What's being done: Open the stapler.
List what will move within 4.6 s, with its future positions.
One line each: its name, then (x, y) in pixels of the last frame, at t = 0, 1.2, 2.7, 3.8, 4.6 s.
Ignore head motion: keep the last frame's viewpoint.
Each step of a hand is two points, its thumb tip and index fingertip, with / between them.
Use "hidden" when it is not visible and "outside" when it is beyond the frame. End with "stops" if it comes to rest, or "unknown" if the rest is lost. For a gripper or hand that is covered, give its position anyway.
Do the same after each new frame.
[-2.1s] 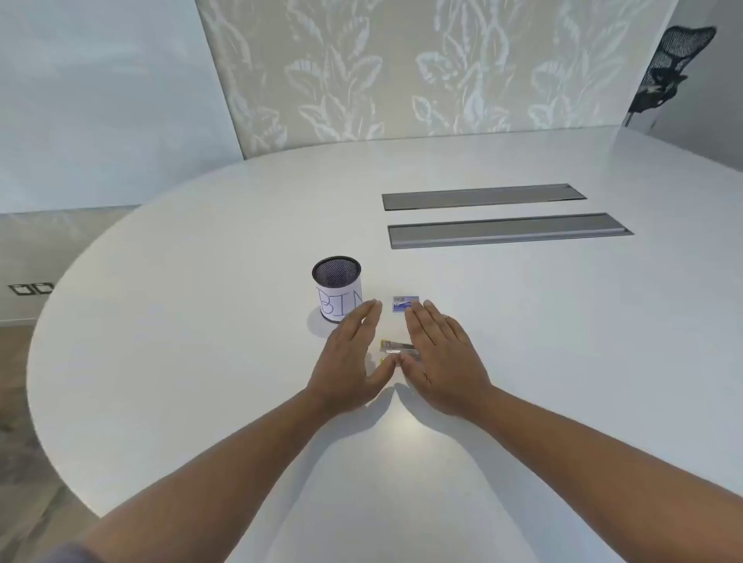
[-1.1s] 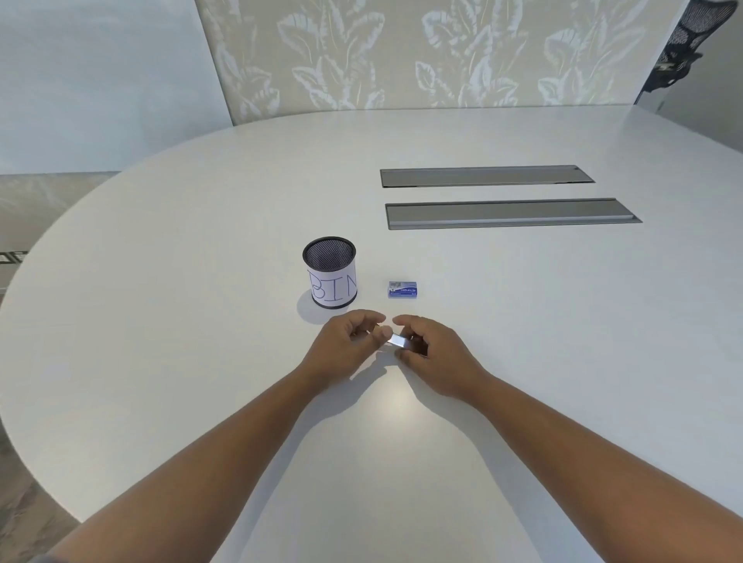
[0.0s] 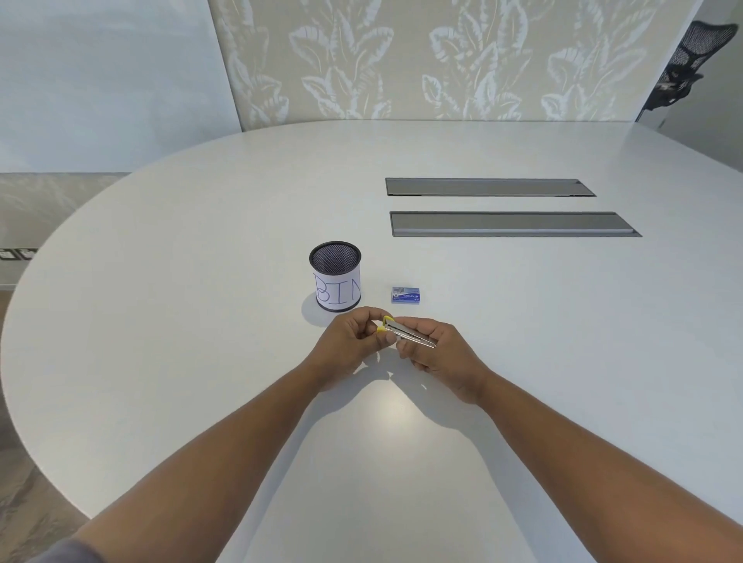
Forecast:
left hand: (394, 334)/(393, 322) (382, 322)/(396, 318) (389, 339)/(385, 326) (391, 333)/(394, 345) (392, 331)/(396, 344)
right hand: (398, 344)/(390, 322) (386, 337)/(389, 315) (381, 338)/(395, 332) (384, 337)/(402, 332) (384, 336)/(403, 334)

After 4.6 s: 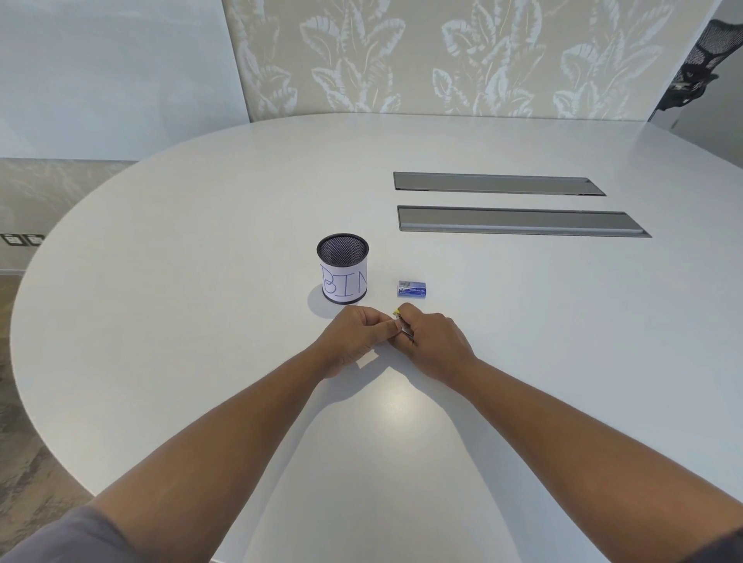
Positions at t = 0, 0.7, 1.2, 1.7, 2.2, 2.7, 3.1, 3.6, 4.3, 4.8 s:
left hand: (398, 324)/(402, 338) (395, 327)/(398, 338) (394, 330)/(401, 339) (393, 328)/(399, 339) (392, 318)/(396, 333) (397, 320)/(382, 314) (402, 315)/(399, 307) (411, 318)/(411, 309) (416, 313)/(415, 321) (410, 313)/(410, 323)
right hand: (389, 329)/(409, 328) (390, 329)/(407, 319) (391, 332)/(410, 329) (390, 331)/(408, 326) (418, 339)/(415, 326) (413, 326)/(411, 327) (411, 328)/(407, 340) (403, 332)/(409, 314) (407, 330)/(405, 315) (412, 333)/(407, 319)

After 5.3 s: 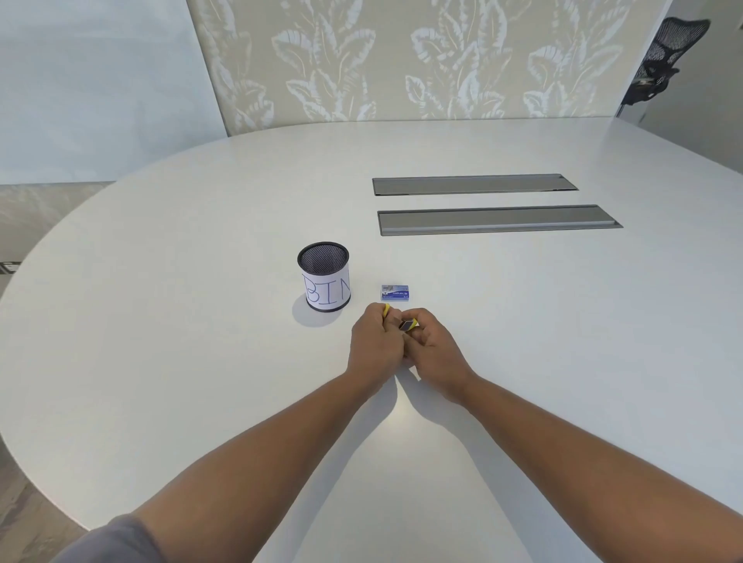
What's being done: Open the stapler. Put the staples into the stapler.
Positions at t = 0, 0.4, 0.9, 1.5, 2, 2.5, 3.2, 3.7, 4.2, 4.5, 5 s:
small metal stapler with yellow tips: (403, 326) (391, 342) (389, 346) (390, 359) stops
left hand: (390, 314)/(394, 325) (372, 307)/(386, 306) (366, 303)/(375, 310) (373, 311)/(381, 322) (371, 316)/(372, 328) (370, 325)/(378, 288) (368, 325)/(379, 305) (369, 324)/(384, 319) (369, 325)/(386, 315) (369, 323)/(384, 309) (371, 325)/(372, 295)
right hand: (399, 335)/(394, 322) (404, 347)/(410, 339) (393, 370)/(386, 316) (390, 365)/(385, 328) (378, 361)/(383, 330) (383, 352)/(378, 317) (384, 353)/(381, 331) (389, 351)/(388, 332) (391, 355)/(385, 347) (401, 354)/(385, 339) (395, 326)/(389, 314)

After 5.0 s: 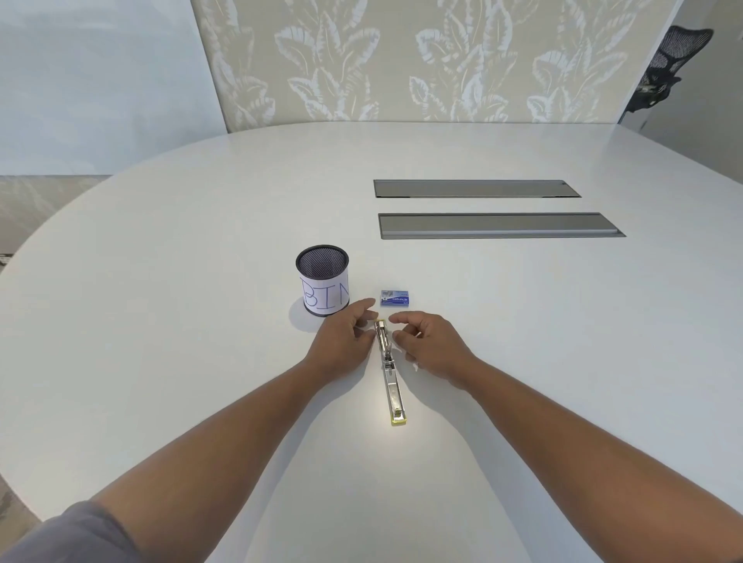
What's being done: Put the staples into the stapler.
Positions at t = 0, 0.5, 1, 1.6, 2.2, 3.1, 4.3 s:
right hand: (395, 333)/(388, 321) (398, 327)/(382, 327) (404, 331)/(392, 338) (397, 331)/(388, 336) (407, 337)/(391, 346) (398, 336)/(395, 337) (395, 327)/(397, 319)

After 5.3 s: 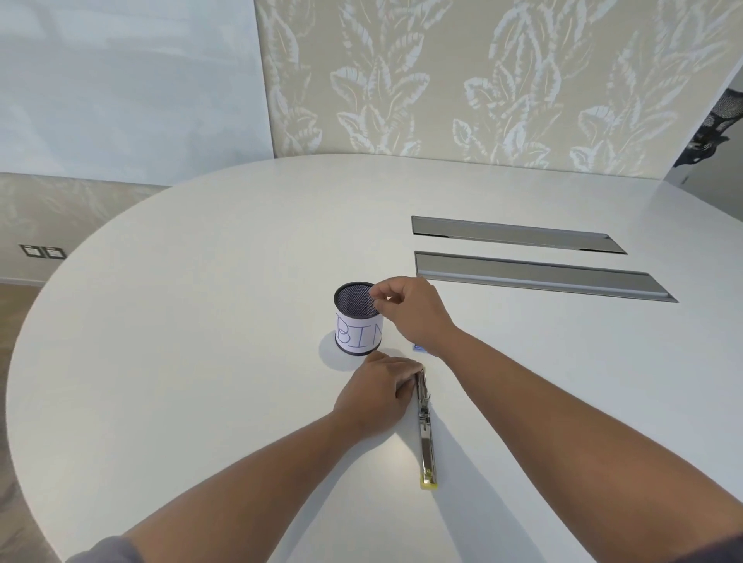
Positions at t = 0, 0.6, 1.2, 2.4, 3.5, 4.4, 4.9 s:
left hand: (404, 381)/(421, 370) (409, 377)/(423, 376) (407, 381)/(420, 375) (442, 349)/(435, 344) (435, 346)/(438, 336) stops
right hand: (377, 301)/(370, 295) (438, 366)/(433, 363) (453, 393)/(436, 385) (445, 350)/(443, 334) (451, 349)/(447, 342) stops

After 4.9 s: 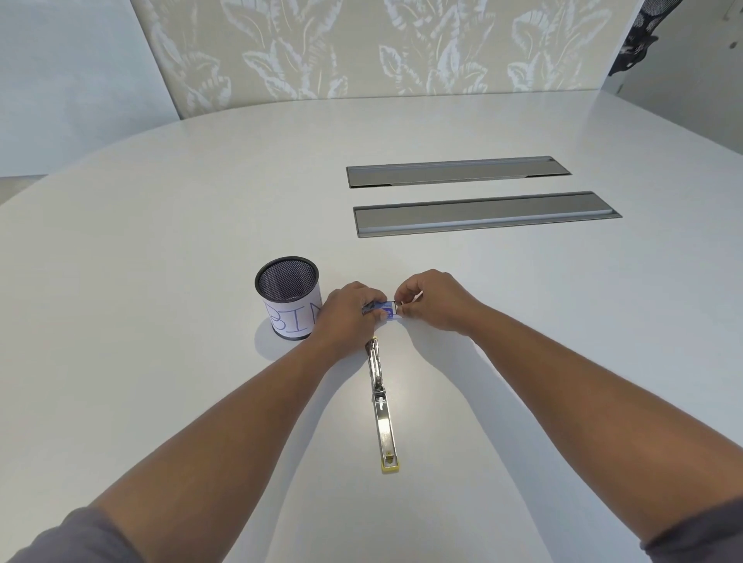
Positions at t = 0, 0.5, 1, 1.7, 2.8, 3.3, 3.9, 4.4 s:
right hand: (401, 309)/(398, 307) (402, 309)/(397, 308) (398, 310)/(400, 306) (406, 308)/(404, 309) (399, 340)/(404, 332) (402, 304)/(404, 298) (408, 308)/(404, 307) (407, 316)/(401, 299)

